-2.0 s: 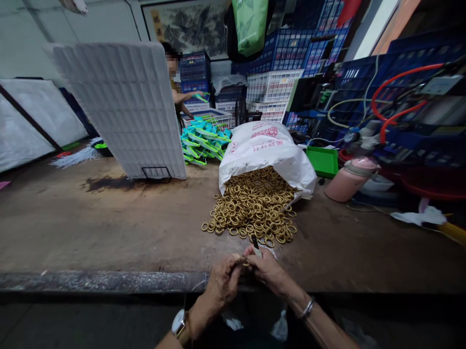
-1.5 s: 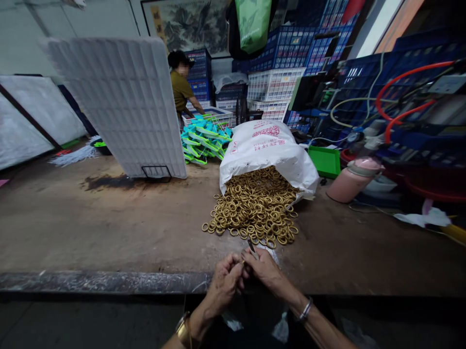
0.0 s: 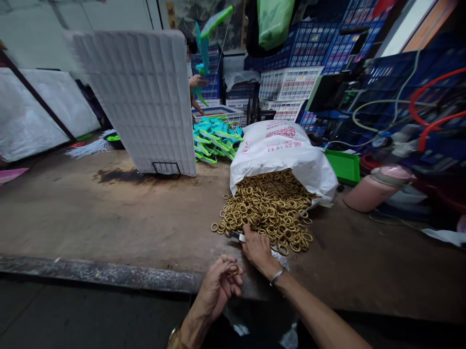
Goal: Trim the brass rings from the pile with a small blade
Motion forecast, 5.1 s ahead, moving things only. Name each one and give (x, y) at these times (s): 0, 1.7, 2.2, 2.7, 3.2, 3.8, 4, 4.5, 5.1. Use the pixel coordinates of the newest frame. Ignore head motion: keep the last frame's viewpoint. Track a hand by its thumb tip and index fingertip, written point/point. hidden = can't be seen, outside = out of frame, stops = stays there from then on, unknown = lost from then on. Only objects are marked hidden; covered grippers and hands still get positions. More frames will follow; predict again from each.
small blade with white-wrapped handle: (240, 237) hidden (254, 252) (247, 267) (259, 257) (258, 275) (260, 276) (259, 287) (290, 249)
brass ring: hidden (241, 263) (244, 263) (241, 260) (240, 265) (242, 273) (246, 280) (245, 294) (250, 311)
left hand: (231, 261)/(234, 262) (245, 269)/(244, 276) (245, 258)/(246, 276) (241, 261)/(239, 272) (238, 266)/(241, 276) (245, 277)/(245, 290) (247, 284)/(246, 294) (248, 299)/(247, 311) (250, 295)/(253, 306)

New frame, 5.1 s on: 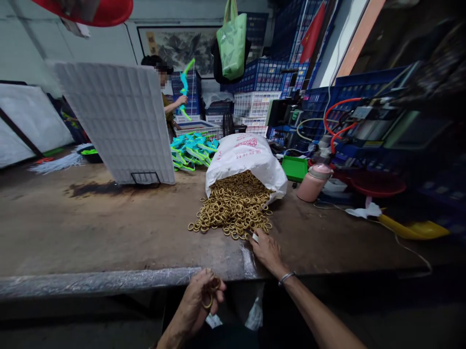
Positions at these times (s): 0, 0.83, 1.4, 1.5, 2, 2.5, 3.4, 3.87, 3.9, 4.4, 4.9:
small blade with white-wrapped handle: (254, 237) (248, 246) (244, 253) (244, 252) (248, 252) (235, 264) (240, 237) (241, 239) (241, 239) (242, 245) (238, 245)
brass ring: hidden (237, 253) (234, 258) (233, 258) (234, 257) (230, 260) (221, 277) hidden hidden hidden hidden
small bunch of brass rings: (208, 297) hidden hidden hidden hidden hidden (221, 281) (222, 283) (221, 283) (221, 280) hidden
left hand: (215, 270)/(218, 279) (235, 260)/(236, 252) (233, 259)/(234, 264) (235, 258)/(235, 266) (231, 254)/(231, 266) (233, 256)/(232, 269) (226, 257)/(230, 263) (228, 260)/(228, 271) (228, 260)/(227, 270) (228, 259)/(226, 267) (226, 251)/(226, 249)
right hand: (253, 237)/(254, 238) (238, 253)/(238, 252) (236, 251)/(236, 260) (235, 252)/(237, 264) (239, 252)/(237, 259) (245, 267)/(236, 261) (247, 239)/(244, 235) (246, 241)/(245, 239) (246, 242)/(245, 239) (250, 249)/(243, 245) (232, 247)/(233, 255)

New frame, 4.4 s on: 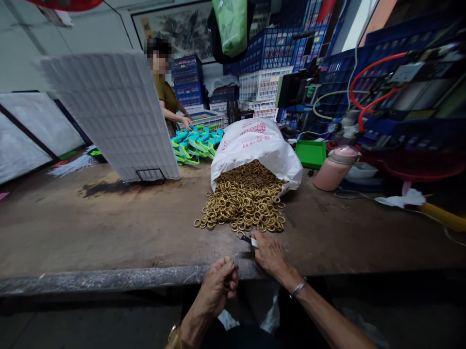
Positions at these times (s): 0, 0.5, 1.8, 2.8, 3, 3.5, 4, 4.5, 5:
small blade with white-wrapped handle: (251, 241) (246, 243) (243, 244) (239, 259) (237, 260) (237, 260) (246, 251) (244, 248) (239, 256)
brass ring: hidden (234, 249) (232, 253) (229, 254) (229, 255) (230, 260) (234, 257) (234, 259) (229, 254)
left hand: (234, 260)/(234, 267) (233, 250)/(233, 247) (236, 254)/(236, 262) (228, 254)/(227, 263) (230, 255)/(228, 264) (229, 256)/(228, 268) (232, 259)/(233, 273) (231, 259)/(234, 273) (228, 253)/(226, 265)
right hand: (260, 246)/(253, 241) (239, 245)/(241, 253) (236, 248)/(238, 258) (241, 264)/(235, 264) (245, 270)/(233, 264) (248, 266)/(237, 260) (236, 246)/(237, 257) (233, 249)/(235, 262) (238, 257)/(235, 261)

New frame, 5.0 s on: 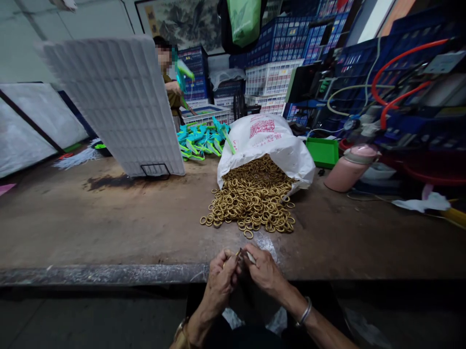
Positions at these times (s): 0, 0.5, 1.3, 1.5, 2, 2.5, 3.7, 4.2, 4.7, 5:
small blade with white-wrapped handle: (248, 256) (244, 255) (250, 233) (254, 241) (241, 262) (243, 257) (250, 246) (249, 248) (246, 246) (247, 257)
brass ring: (238, 254) (234, 258) (227, 271) hidden hidden hidden hidden hidden hidden hidden
left hand: (238, 253)/(236, 265) (236, 257)/(234, 271) (226, 253)/(231, 262) (227, 253)/(229, 261) (233, 256)/(235, 262) (235, 255)/(233, 265) (238, 256)/(240, 266) (240, 257)/(240, 268) (237, 256)/(236, 267) (237, 252)/(234, 263)
right hand: (246, 257)/(243, 262) (256, 262)/(246, 257) (256, 237)/(254, 233) (256, 244)/(253, 243) (245, 264)/(239, 261) (240, 258)/(239, 261) (242, 252)/(244, 262) (241, 251)/(244, 261) (239, 249)/(240, 259) (245, 259)/(241, 261)

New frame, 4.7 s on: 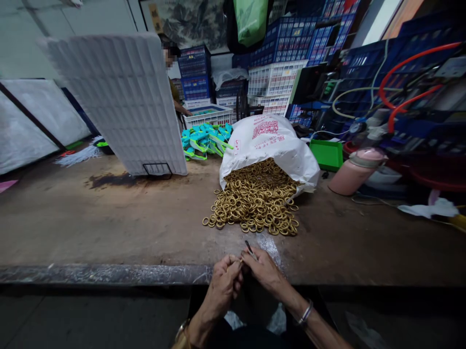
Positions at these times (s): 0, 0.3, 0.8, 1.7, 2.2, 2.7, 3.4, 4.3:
small blade with white-wrapped handle: (250, 249) (250, 260) (247, 264) (243, 261) (250, 252) (252, 253) (260, 247) (258, 249)
small bunch of brass rings: hidden hidden hidden hidden hidden (231, 273) (234, 282) (233, 286)
right hand: (242, 252)/(243, 261) (249, 262)/(245, 264) (258, 273)/(244, 266) (252, 265)/(245, 261) (259, 259)/(247, 253) (257, 260)/(250, 258) (270, 255)/(259, 248) (268, 256)/(261, 250)

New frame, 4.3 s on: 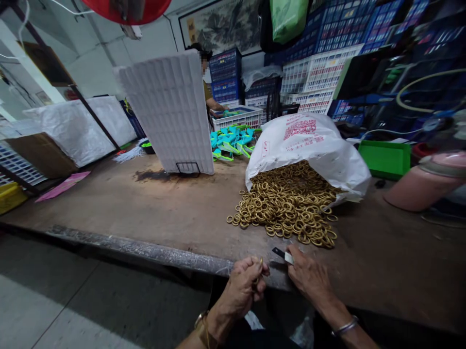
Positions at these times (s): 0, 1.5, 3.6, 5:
small blade with white-wrapped handle: (284, 255) (281, 260) (280, 257) (322, 221)
small bunch of brass rings: (256, 281) (178, 288) hidden hidden
left hand: (262, 263)/(266, 269) (176, 267)/(179, 269) (245, 272)/(247, 281) (249, 203)/(248, 197)
right hand: (296, 263)/(288, 256) (291, 262)/(285, 257) (295, 265)/(285, 256) (332, 227)/(322, 213)

